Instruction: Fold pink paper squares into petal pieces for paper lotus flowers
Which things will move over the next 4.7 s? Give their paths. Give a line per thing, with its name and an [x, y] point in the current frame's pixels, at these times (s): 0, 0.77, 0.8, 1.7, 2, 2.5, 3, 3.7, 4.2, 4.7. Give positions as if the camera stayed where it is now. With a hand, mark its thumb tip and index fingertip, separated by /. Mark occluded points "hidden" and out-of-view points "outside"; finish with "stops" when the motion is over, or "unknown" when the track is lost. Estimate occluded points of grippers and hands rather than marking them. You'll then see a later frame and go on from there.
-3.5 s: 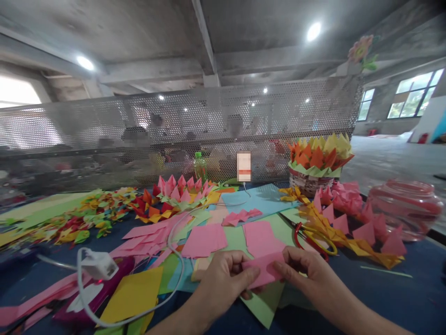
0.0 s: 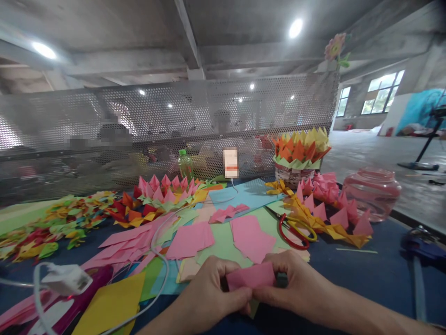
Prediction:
pink paper square: [251, 277] [254, 266] [254, 266] [255, 264] [256, 264] [252, 273] [243, 261] [247, 270] [250, 263] [250, 263]
left hand: [250, 296]/[252, 308] [249, 281]/[246, 286] [249, 280]/[246, 285] [239, 278]/[242, 283] [245, 282]/[244, 282] [256, 288]/[248, 296] [245, 271]/[240, 276] [249, 278]/[242, 286] [243, 272]/[237, 280] [244, 275]/[238, 277]
right hand: [256, 292]/[263, 299] [257, 274]/[271, 284] [257, 274]/[271, 284] [258, 270]/[270, 281] [257, 269]/[271, 281] [254, 282]/[268, 292] [259, 268]/[270, 278] [256, 278]/[259, 278] [258, 265]/[265, 277] [258, 265]/[266, 278]

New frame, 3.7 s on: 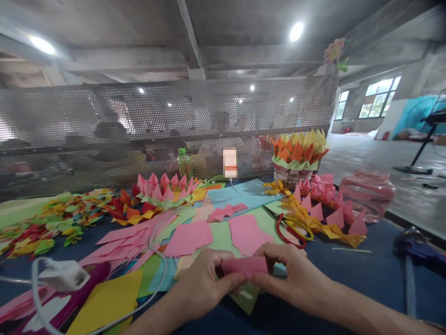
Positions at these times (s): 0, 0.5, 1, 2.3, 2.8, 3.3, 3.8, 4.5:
pink paper square: [245, 267] [248, 260] [248, 261] [244, 277] [245, 275] [243, 301] [243, 292] [249, 286]
left hand: [247, 275]/[240, 283] [241, 269]/[235, 277] [241, 272]/[236, 274] [245, 258]/[237, 277] [246, 267]/[244, 267] [250, 296]/[253, 265] [237, 283]/[244, 254] [232, 318]/[256, 324]
right hand: [253, 275]/[256, 275] [256, 263]/[263, 275] [256, 263]/[264, 276] [255, 266]/[258, 275] [262, 261]/[250, 269] [263, 278]/[241, 287] [256, 292]/[251, 311] [261, 295]/[255, 304]

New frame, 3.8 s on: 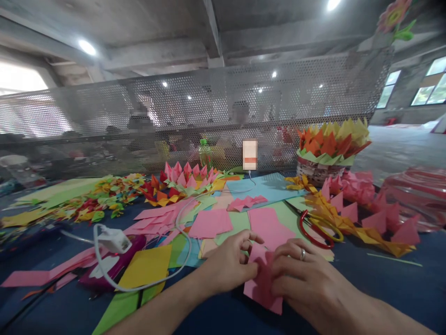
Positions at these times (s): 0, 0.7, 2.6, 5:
pink paper square: [263, 279] [270, 275] [262, 268] [263, 269]
left hand: [257, 270]/[264, 245] [253, 300]/[277, 311] unknown
right hand: [278, 282]/[272, 299] [282, 285]/[276, 292] [276, 275]/[282, 283] [280, 260]/[267, 248]

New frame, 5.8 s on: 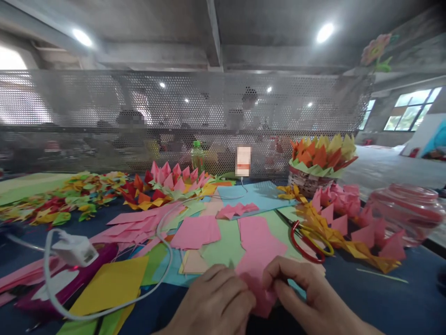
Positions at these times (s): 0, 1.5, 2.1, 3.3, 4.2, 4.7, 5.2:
pink paper square: [256, 279] [252, 296] [250, 295] [249, 288] [253, 293] stops
left hand: [245, 299]/[253, 307] [237, 306]/[251, 307] [239, 315]/outside [241, 314]/[245, 331] [236, 333]/outside [238, 332]/outside outside
right hand: [273, 283]/[266, 297] [274, 299]/[267, 311] [259, 325]/[271, 328] [263, 304]/[268, 313] [268, 309]/[265, 299] [258, 314]/[262, 296] [283, 297]/[265, 286]

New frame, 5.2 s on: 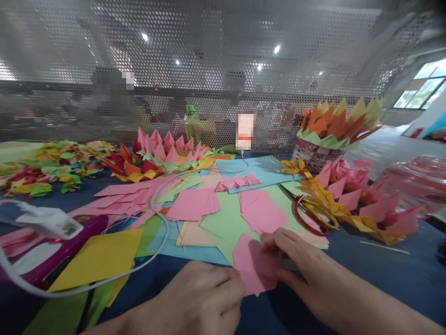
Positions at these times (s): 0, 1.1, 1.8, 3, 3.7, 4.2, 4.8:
pink paper square: [255, 265] [258, 263] [257, 260] [255, 259] stops
left hand: [238, 307]/[231, 322] [244, 293]/[255, 288] [247, 296]/[258, 286] [245, 293]/[256, 281] [243, 297]/[255, 282] [249, 292]/[259, 284] [249, 295]/[258, 289]
right hand: [284, 267]/[267, 258] [269, 274]/[268, 287] [264, 275]/[273, 276] [265, 266]/[271, 273] [263, 262]/[272, 271] [263, 261]/[271, 270] [261, 266]/[265, 266]

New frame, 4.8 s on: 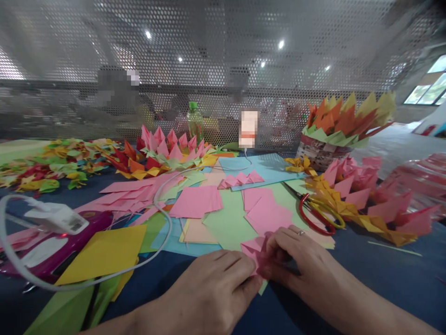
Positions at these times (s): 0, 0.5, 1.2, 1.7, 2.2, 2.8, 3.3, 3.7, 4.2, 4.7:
pink paper square: [257, 255] [260, 258] [266, 259] [264, 265] [264, 265] [264, 265] [264, 265] [264, 265] [264, 265] [260, 254]
left hand: [253, 294]/[261, 288] [252, 298]/[260, 293] [240, 295]/[262, 303] [270, 247]/[272, 249] [263, 235]/[268, 245] [247, 223]/[249, 231] [263, 238]/[264, 239] [256, 238]/[252, 255] [266, 248]/[264, 244] [256, 246]/[251, 232]
right hand: [265, 265]/[269, 264] [279, 261]/[272, 259] [271, 247]/[271, 255] [277, 251]/[267, 255] [278, 250]/[258, 241] [289, 252]/[266, 235] [289, 248]/[268, 238] [286, 248]/[267, 235] [282, 250]/[266, 241] [289, 235]/[271, 227]

